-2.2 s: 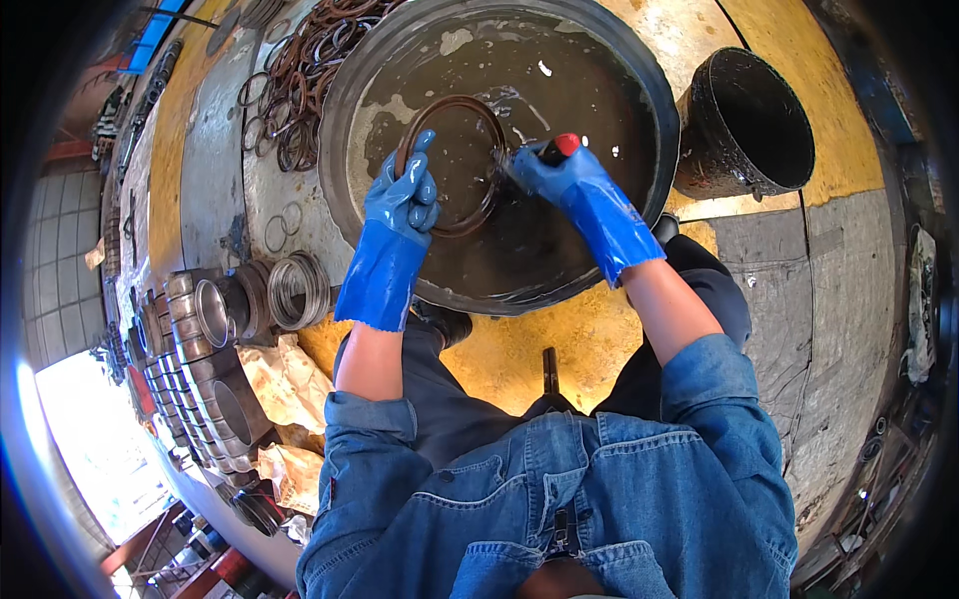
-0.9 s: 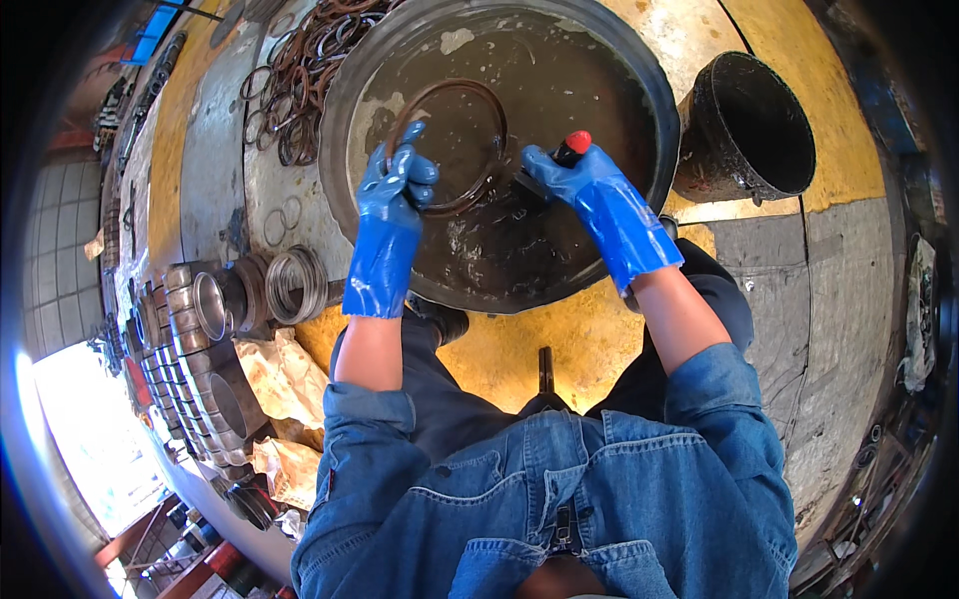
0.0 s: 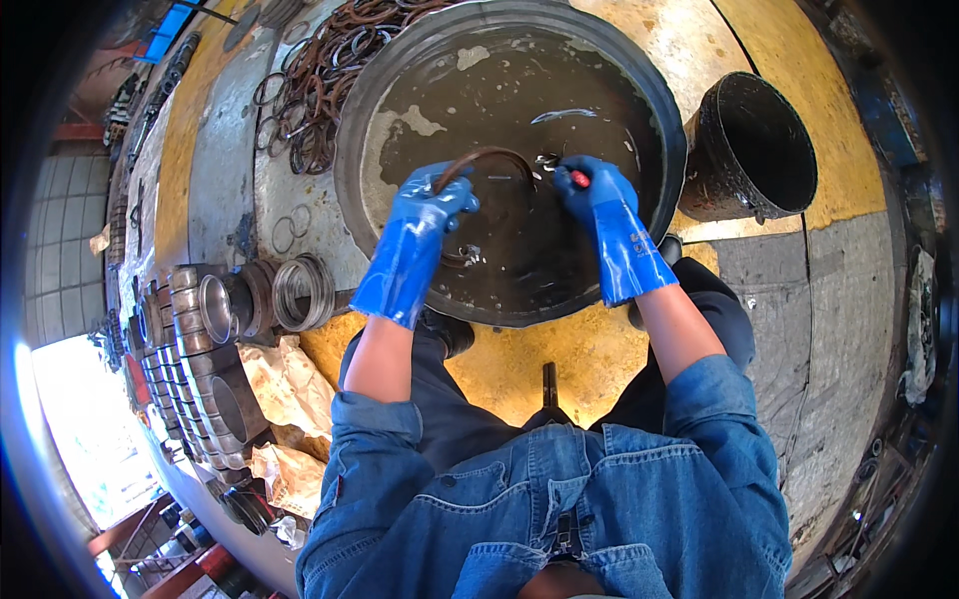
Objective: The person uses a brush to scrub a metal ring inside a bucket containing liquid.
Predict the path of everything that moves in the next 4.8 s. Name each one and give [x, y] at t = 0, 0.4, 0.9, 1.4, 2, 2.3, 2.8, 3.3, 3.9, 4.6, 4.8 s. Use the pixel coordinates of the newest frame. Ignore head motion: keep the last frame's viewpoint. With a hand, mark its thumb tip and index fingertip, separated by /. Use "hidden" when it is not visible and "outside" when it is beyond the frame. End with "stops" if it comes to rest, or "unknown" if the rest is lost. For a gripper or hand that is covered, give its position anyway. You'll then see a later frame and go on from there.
red-tipped cleaning brush: [566, 177] [475, 211] [553, 180] [547, 167] [516, 184] [538, 191] [534, 176] [523, 195] [556, 187] [471, 221] [554, 154]
rusty brown metal ring: [479, 201] [492, 200] [461, 184] [471, 181] [479, 188] [492, 190] [489, 184] [463, 171] [478, 180] [487, 203] [492, 201]
left hand: [468, 187]/[465, 175] [449, 181]/[453, 173] [424, 174]/[428, 158] [441, 174]/[445, 156] [466, 180]/[466, 165] [480, 185]/[482, 167] [477, 180]/[478, 163] [436, 165]/[438, 148] [444, 174]/[424, 142] [452, 182]/[457, 171] [458, 185]/[464, 170]
right hand: [558, 175]/[562, 172] [485, 208]/[468, 184] [550, 173]/[555, 177] [536, 170]/[536, 165] [521, 187]/[510, 163] [522, 195]/[526, 197] [529, 171]/[527, 160] [524, 189]/[518, 191] [541, 186]/[544, 181] [485, 217]/[468, 194] [541, 152]/[536, 140]

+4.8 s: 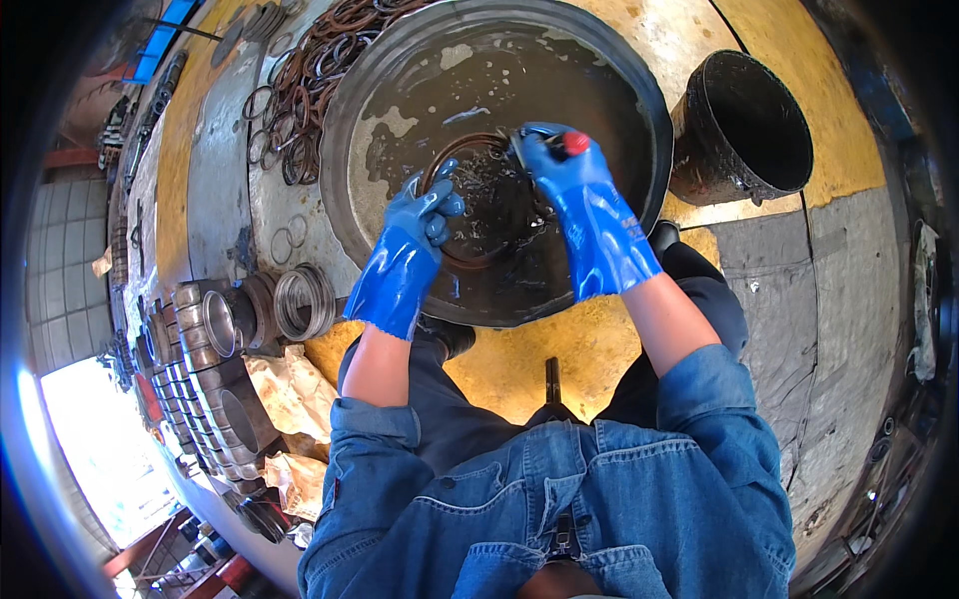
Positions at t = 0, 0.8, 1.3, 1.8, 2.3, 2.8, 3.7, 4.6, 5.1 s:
red-tipped cleaning brush: [539, 147] [523, 208] [468, 218] [541, 185] [512, 175] [507, 215] [501, 204] [531, 166] [542, 193]
rusty brown metal ring: [479, 199] [448, 185] [475, 202] [466, 183] [464, 183] [476, 181] [438, 171] [448, 178] [439, 169]
left hand: [443, 186]/[449, 170] [422, 177]/[423, 160] [405, 166]/[440, 178] [412, 163]/[447, 158] [420, 169]/[446, 163] [427, 171]/[452, 168] [370, 164]/[405, 147] [385, 167]/[427, 154] [380, 161]/[419, 150]
right hand: [526, 146]/[520, 134] [518, 204]/[518, 216] [483, 216]/[454, 195] [533, 179]/[536, 188] [504, 181]/[496, 164] [500, 203]/[499, 209] [490, 215]/[487, 203] [522, 167]/[522, 171] [524, 192]/[527, 194]

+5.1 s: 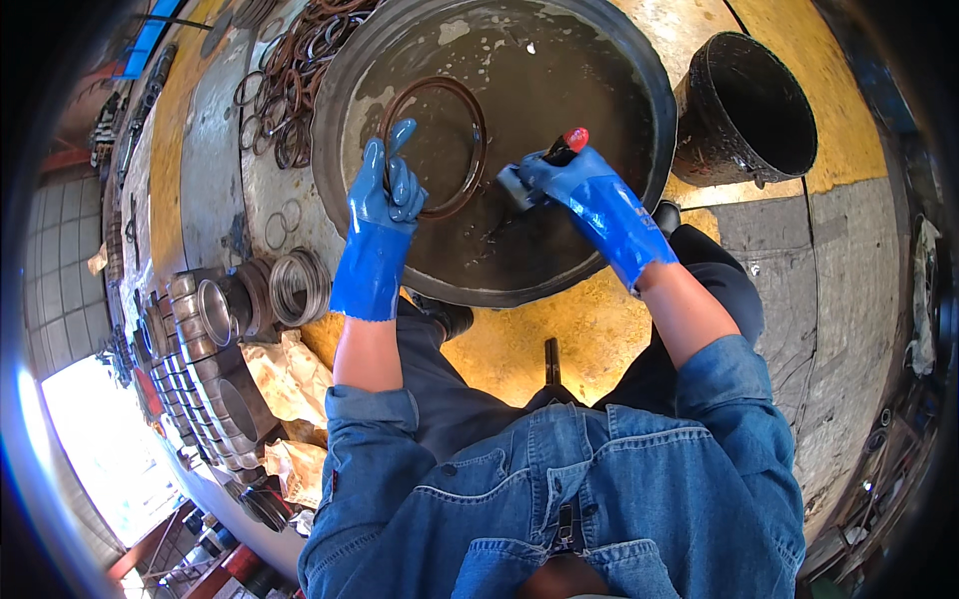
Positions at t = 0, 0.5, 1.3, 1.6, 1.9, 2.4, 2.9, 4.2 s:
red-tipped cleaning brush: [539, 171] [510, 165] [503, 192] [537, 152] [559, 139] [505, 209] [527, 133] [589, 118]
rusty brown metal ring: [433, 148] [468, 157] [477, 155] [486, 165] [513, 192] [469, 193] [478, 190] [493, 129]
left hand: [372, 141]/[412, 129] [415, 143]/[453, 140] [433, 152]/[465, 150] [472, 160]/[477, 151] [495, 197]/[508, 166] [464, 177]/[463, 171] [481, 182]/[477, 166] [431, 147]/[435, 143]
right hand: [521, 170]/[524, 172] [516, 168]/[510, 151] [496, 190]/[497, 192] [552, 153]/[556, 137] [551, 139]/[553, 135] [502, 220]/[508, 212] [520, 122]/[513, 128] [592, 104]/[579, 117]

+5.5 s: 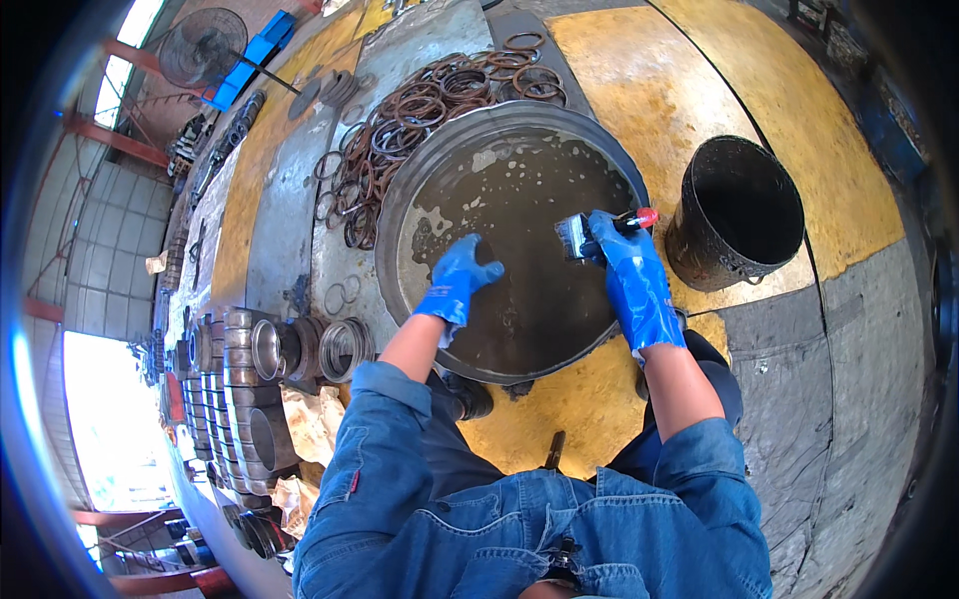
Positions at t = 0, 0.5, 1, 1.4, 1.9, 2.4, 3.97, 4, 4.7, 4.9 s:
red-tipped cleaning brush: [602, 229] [587, 236] [568, 236] [588, 232] [556, 228] [542, 241] [476, 301] [473, 311] [544, 290] [567, 235]
dark metal ring: hidden hidden hidden [513, 301] [502, 284] [491, 285] [488, 301] [483, 302] [488, 292] [480, 291]
left hand: [490, 267]/[470, 235] [502, 298]/[494, 277] [491, 304]/[489, 285] [508, 278]/[509, 271] [473, 274]/[479, 265] [461, 290]/[463, 276] [459, 262]/[482, 268] [458, 262]/[481, 266] [459, 271]/[465, 269] [440, 259]/[449, 258]
right hand: [591, 219]/[585, 221] [573, 223]/[569, 229] [571, 223]/[566, 230] [574, 222]/[570, 230] [535, 224]/[529, 222] [522, 238]/[522, 244] [476, 299]/[462, 283] [476, 311]/[460, 295] [541, 293]/[545, 285] [556, 230]/[550, 227]

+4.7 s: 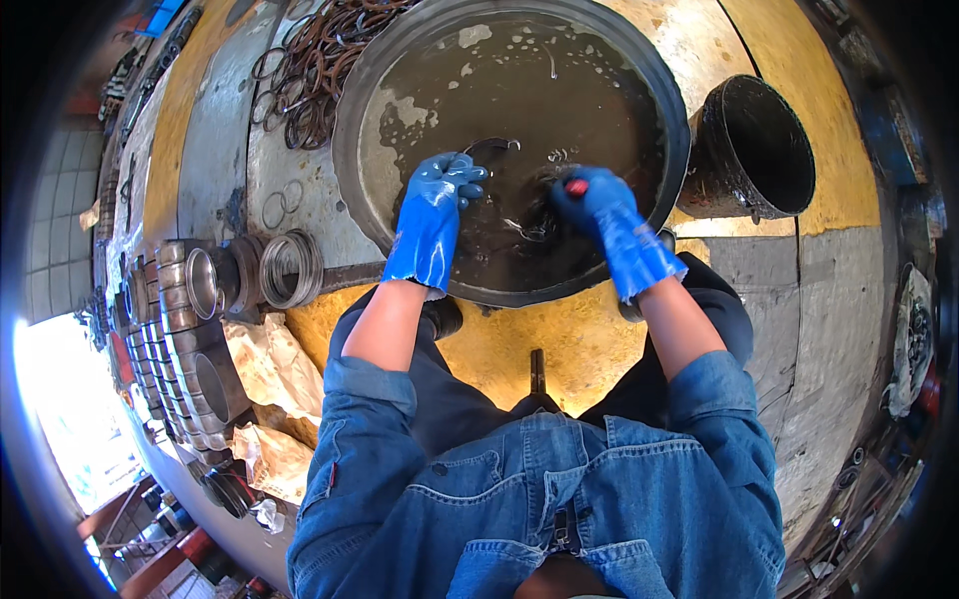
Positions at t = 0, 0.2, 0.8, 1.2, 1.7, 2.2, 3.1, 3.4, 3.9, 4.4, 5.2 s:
red-tipped cleaning brush: [560, 193] [607, 136] [580, 157] [532, 183] [552, 164] [541, 142] [523, 160] [522, 188] [512, 192] [521, 168] [561, 172]
dark metal ring: [498, 189] [489, 186] [458, 154] [464, 153] [484, 177] [496, 178] [485, 164] [488, 161] [490, 161] [492, 165] [449, 128]
left hand: [465, 161]/[470, 159] [443, 145]/[452, 145] [381, 139]/[400, 135] [418, 135]/[431, 132] [431, 140]/[449, 141] [448, 150]/[469, 159] [443, 141]/[459, 150] [448, 142]/[465, 147] [446, 138]/[464, 144] [448, 140]/[469, 147] [381, 125]/[409, 112]
right hand: [558, 196]/[560, 188] [598, 129]/[586, 124] [580, 139]/[563, 139] [529, 178]/[513, 186] [546, 159]/[547, 158] [547, 136]/[537, 143] [528, 160]/[514, 138] [514, 182]/[516, 190] [517, 197]/[515, 180] [535, 171]/[517, 139] [538, 158]/[538, 168]

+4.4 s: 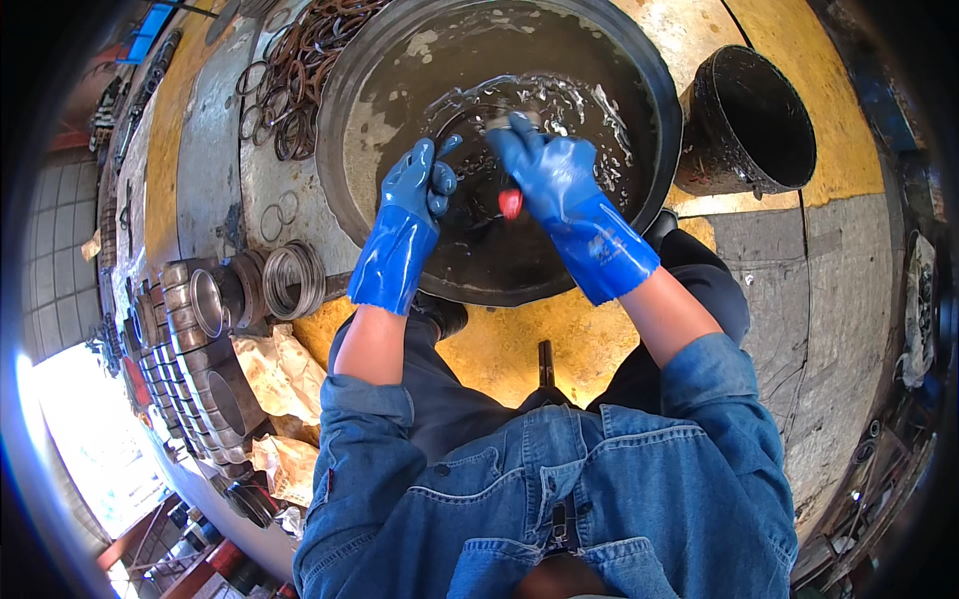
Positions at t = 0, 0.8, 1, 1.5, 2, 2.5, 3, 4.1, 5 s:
red-tipped cleaning brush: [506, 162] [548, 162] [537, 170] [547, 152] [560, 155] [511, 161] [495, 188] [520, 176] [505, 169]
dark metal ring: [477, 162] [427, 129] [441, 119] [469, 130] [477, 178] [472, 155] [476, 152] [467, 157] [483, 166]
left hand: [428, 141]/[451, 145] [357, 135]/[385, 117] [345, 141]/[378, 115] [439, 140]/[402, 119] [456, 144]/[449, 139] [439, 134]/[441, 135] [430, 136]/[438, 136] [426, 140]/[435, 138] [443, 145]/[446, 140]
right hand: [520, 164]/[498, 133] [523, 150]/[525, 160] [524, 142]/[513, 155] [525, 157]/[534, 152] [554, 160]/[566, 151] [517, 170]/[507, 148] [494, 171]/[483, 171] [505, 180]/[510, 180] [519, 177]/[502, 141]

